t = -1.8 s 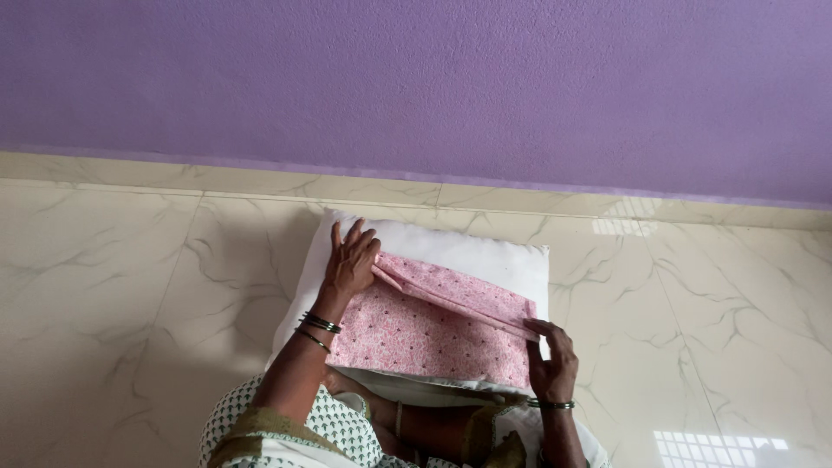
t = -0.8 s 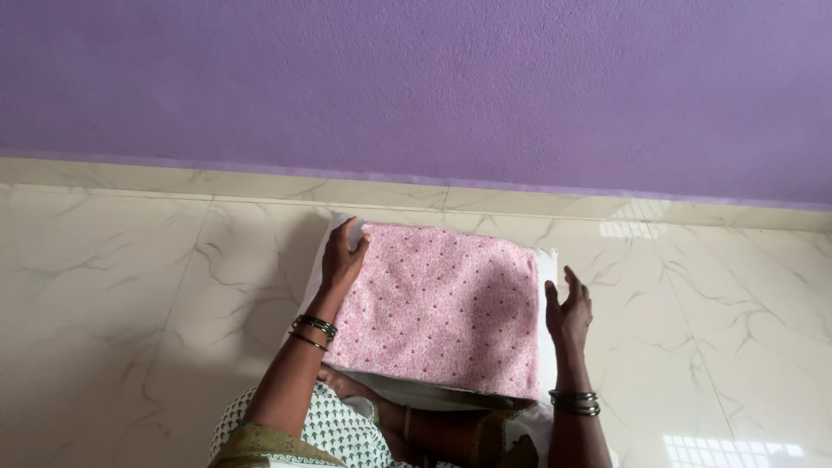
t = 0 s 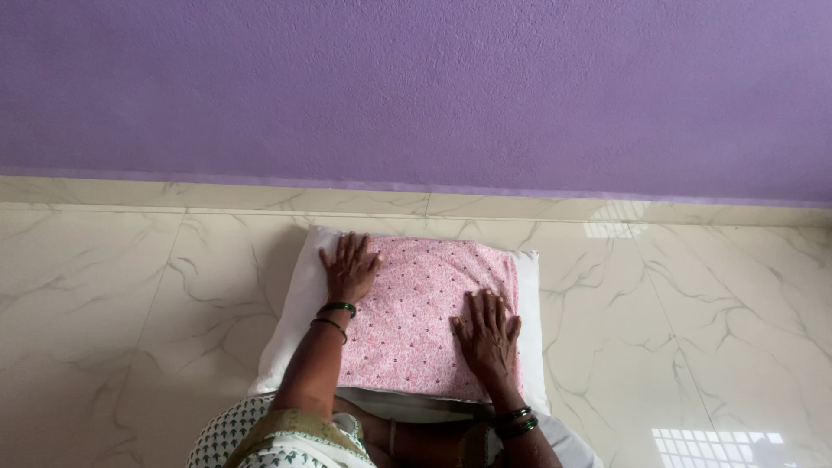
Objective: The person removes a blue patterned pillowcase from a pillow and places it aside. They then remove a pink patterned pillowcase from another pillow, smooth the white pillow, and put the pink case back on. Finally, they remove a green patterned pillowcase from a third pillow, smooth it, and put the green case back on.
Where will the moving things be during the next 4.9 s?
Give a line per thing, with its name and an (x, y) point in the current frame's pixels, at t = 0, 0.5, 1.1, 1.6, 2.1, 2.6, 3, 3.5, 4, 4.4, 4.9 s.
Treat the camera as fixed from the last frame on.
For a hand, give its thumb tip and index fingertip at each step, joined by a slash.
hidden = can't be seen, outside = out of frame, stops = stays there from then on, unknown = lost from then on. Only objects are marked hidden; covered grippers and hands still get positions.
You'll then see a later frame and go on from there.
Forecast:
pink patterned pillowcase: (426, 316) (417, 314) (417, 314) (417, 314) (417, 314) (423, 310) (422, 307) (429, 267) (415, 298) (412, 311) (412, 311)
left hand: (382, 254)/(368, 233) (328, 266)/(305, 249) (394, 305)/(383, 275) (396, 302)/(386, 272) (418, 331)/(409, 299) (352, 312)/(334, 288) (324, 297)/(309, 272) (311, 226)/(311, 210) (317, 298)/(319, 284) (379, 302)/(373, 284) (433, 283)/(424, 254)
right hand: (457, 321)/(477, 292) (508, 298)/(534, 280) (428, 271)/(445, 245) (510, 304)/(538, 299) (436, 338)/(458, 305) (488, 324)/(518, 313) (516, 341)/(531, 328) (548, 267)/(567, 244) (503, 340)/(512, 323) (482, 326)/(496, 305) (446, 339)/(462, 309)

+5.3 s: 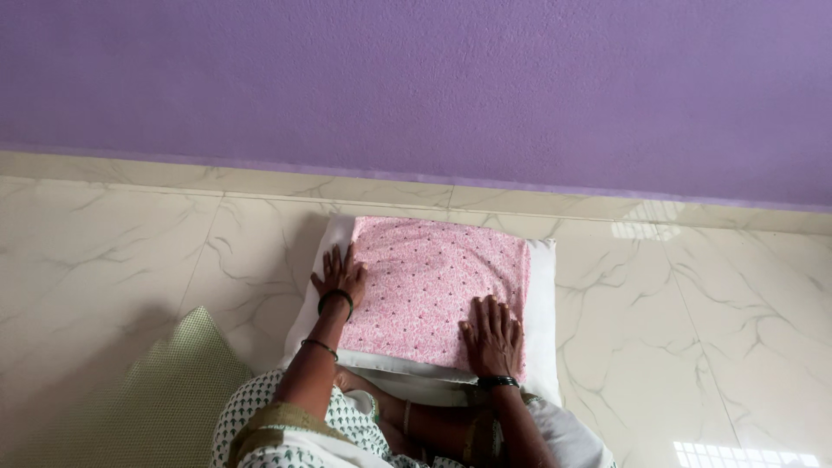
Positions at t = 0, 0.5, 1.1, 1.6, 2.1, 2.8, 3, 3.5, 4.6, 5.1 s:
pink patterned pillowcase: (434, 295) (434, 295) (434, 295) (434, 295) (434, 295) (434, 295) (434, 295) (422, 292) (617, 311) (760, 385)
white pillow: (429, 300) (429, 300) (429, 300) (429, 300) (429, 300) (429, 300) (429, 300) (419, 295) (594, 320) (728, 387)
left hand: (364, 267)/(349, 243) (366, 275)/(350, 249) (368, 272)/(339, 255) (363, 268)/(343, 247) (440, 299)/(442, 268) (439, 303)/(441, 273) (439, 304)/(441, 275) (383, 285)/(359, 260) (286, 313)/(266, 284) (264, 340)/(252, 307)
right hand: (464, 324)/(479, 298) (389, 278)/(400, 248) (510, 294)/(543, 287) (541, 297)/(559, 289) (444, 302)/(452, 273) (446, 306)/(451, 277) (446, 309)/(451, 279) (439, 310)/(445, 281) (528, 318)/(551, 284) (645, 353)/(689, 335)

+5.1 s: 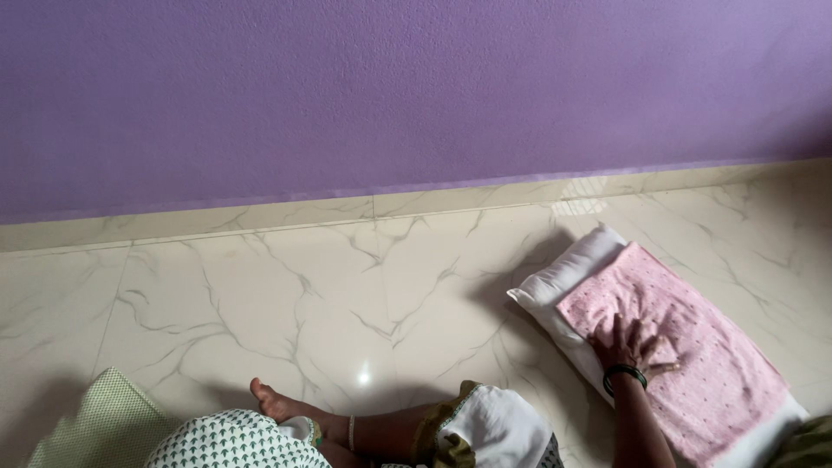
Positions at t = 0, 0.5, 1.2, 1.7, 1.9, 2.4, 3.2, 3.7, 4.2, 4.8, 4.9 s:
green checked pillowcase: (101, 429) (100, 400) (363, 312) (363, 312) (361, 314) (331, 297) (339, 297) (342, 304) (348, 301) (169, 352) (202, 338)
off-white pillow: hidden hidden hidden hidden hidden hidden (345, 292) (353, 298) (360, 294) (259, 328) (264, 324)
left hand: (196, 395)/(179, 361) (166, 413)/(152, 380) (413, 373)/(426, 337) (276, 297)/(243, 302) (278, 301)/(225, 318) (263, 279)/(252, 280) (362, 347)/(358, 314) (281, 281)/(231, 285) (290, 287)/(284, 281) (330, 246)/(339, 236) (359, 262)/(366, 251)
right hand: (584, 332)/(620, 307) (582, 347)/(616, 324) (551, 343)/(599, 327) (446, 316)/(485, 318) (459, 308)/(498, 325) (433, 307)/(457, 306) (477, 312)/(479, 310) (426, 343)/(464, 328) (420, 353)/(439, 340) (444, 318)/(444, 311) (440, 321)/(441, 314)

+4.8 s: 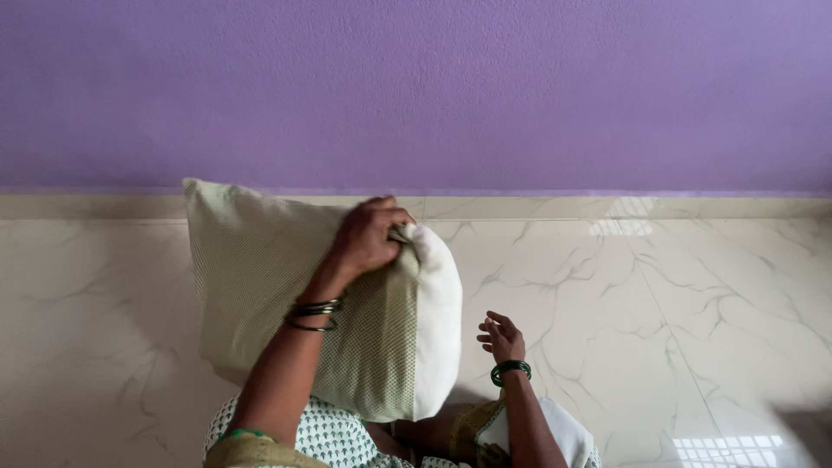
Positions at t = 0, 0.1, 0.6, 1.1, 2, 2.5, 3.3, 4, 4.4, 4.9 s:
green checked pillowcase: (306, 299) (306, 299) (330, 296) (318, 293) (331, 299) (356, 303) (372, 302) (402, 310) (395, 305) (418, 318)
off-white pillow: (328, 304) (326, 304) (346, 301) (346, 298) (361, 309) (385, 321) (395, 311) (415, 313) (415, 312) (433, 321)
left hand: (397, 236)/(406, 226) (417, 255)/(425, 246) (420, 368)/(408, 315) (381, 305)/(380, 298) (395, 325)/(397, 315) (400, 381)/(414, 373) (379, 292)/(377, 279) (292, 287)/(296, 304) (261, 281)/(265, 293) (320, 271)/(290, 268)
right hand: (488, 320)/(488, 314) (484, 323)/(484, 317) (434, 357)/(450, 339) (421, 346)/(427, 338) (463, 319)/(451, 318) (524, 295)/(492, 292) (479, 321)/(486, 299) (500, 309)/(515, 311) (512, 305)/(527, 301) (546, 296)/(575, 306)

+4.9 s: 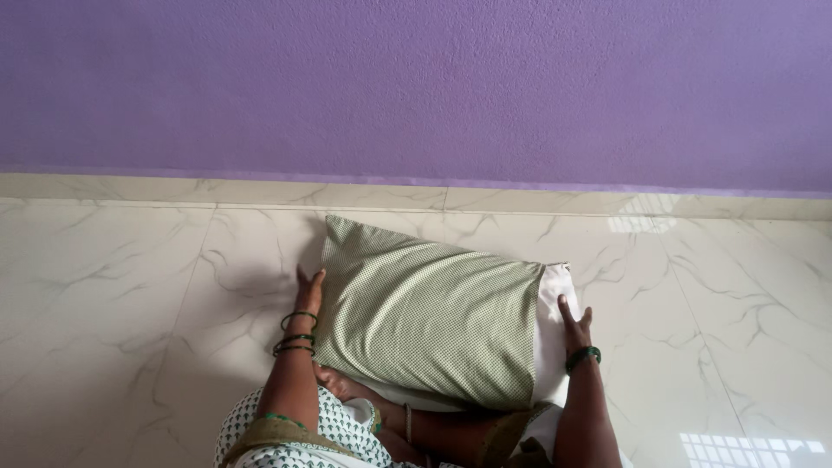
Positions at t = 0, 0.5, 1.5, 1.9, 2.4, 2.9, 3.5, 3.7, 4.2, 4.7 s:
green checked pillowcase: (426, 316) (433, 306) (414, 274) (412, 275) (386, 302) (399, 322) (400, 318) (396, 313) (371, 313) (361, 299)
off-white pillow: (442, 320) (453, 311) (440, 279) (440, 279) (461, 312) (451, 329) (470, 325) (474, 327) (484, 328) (460, 309)
left hand: (326, 265)/(296, 260) (277, 236)/(311, 236) (305, 265)/(300, 277) (318, 270)/(321, 283) (249, 268)/(253, 285) (348, 262)/(346, 257) (296, 231)/(313, 227) (284, 227)/(303, 223) (228, 229)/(225, 231) (354, 309)/(324, 265)
right hand: (560, 298)/(588, 309) (578, 340)/(576, 303) (544, 317)/(570, 333) (543, 312)/(562, 311) (587, 337)/(628, 332) (553, 307)/(558, 313) (590, 345)/(593, 312) (594, 344)/(596, 313) (600, 344)/(602, 318) (544, 331)/(577, 327)

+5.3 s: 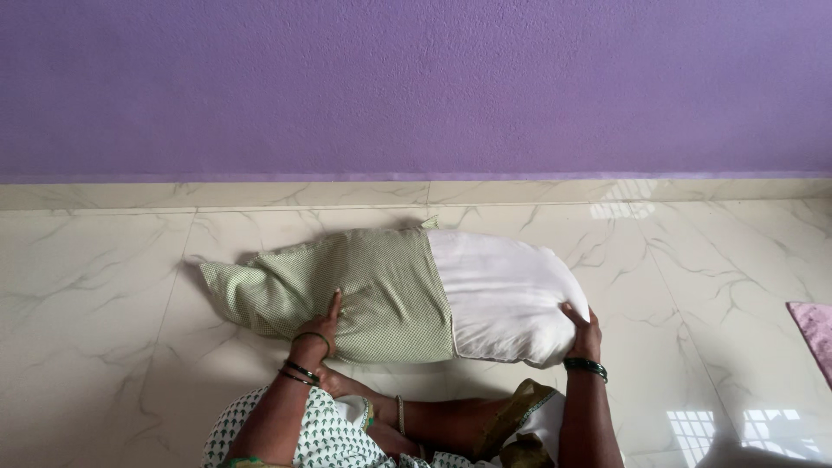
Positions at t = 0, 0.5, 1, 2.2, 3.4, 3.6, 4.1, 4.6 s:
green checked pillowcase: (345, 294) (327, 281) (244, 299) (205, 312) stops
off-white pillow: (458, 296) (477, 304) (480, 330) (438, 281) (448, 292) (453, 293) (453, 311) (415, 305)
left hand: (326, 345)/(333, 292) (236, 285)/(234, 281) (114, 343)/(104, 323) (330, 271)/(319, 302) (360, 280)/(346, 289) (340, 274)/(333, 293) (414, 307)/(407, 276) (411, 305)/(401, 272)
right hand: (564, 306)/(568, 297) (601, 320)/(628, 320) (601, 330)/(621, 341) (526, 309)/(542, 308) (528, 306)/(562, 311) (568, 308)/(595, 317) (500, 302)/(523, 284) (453, 308)/(476, 282)

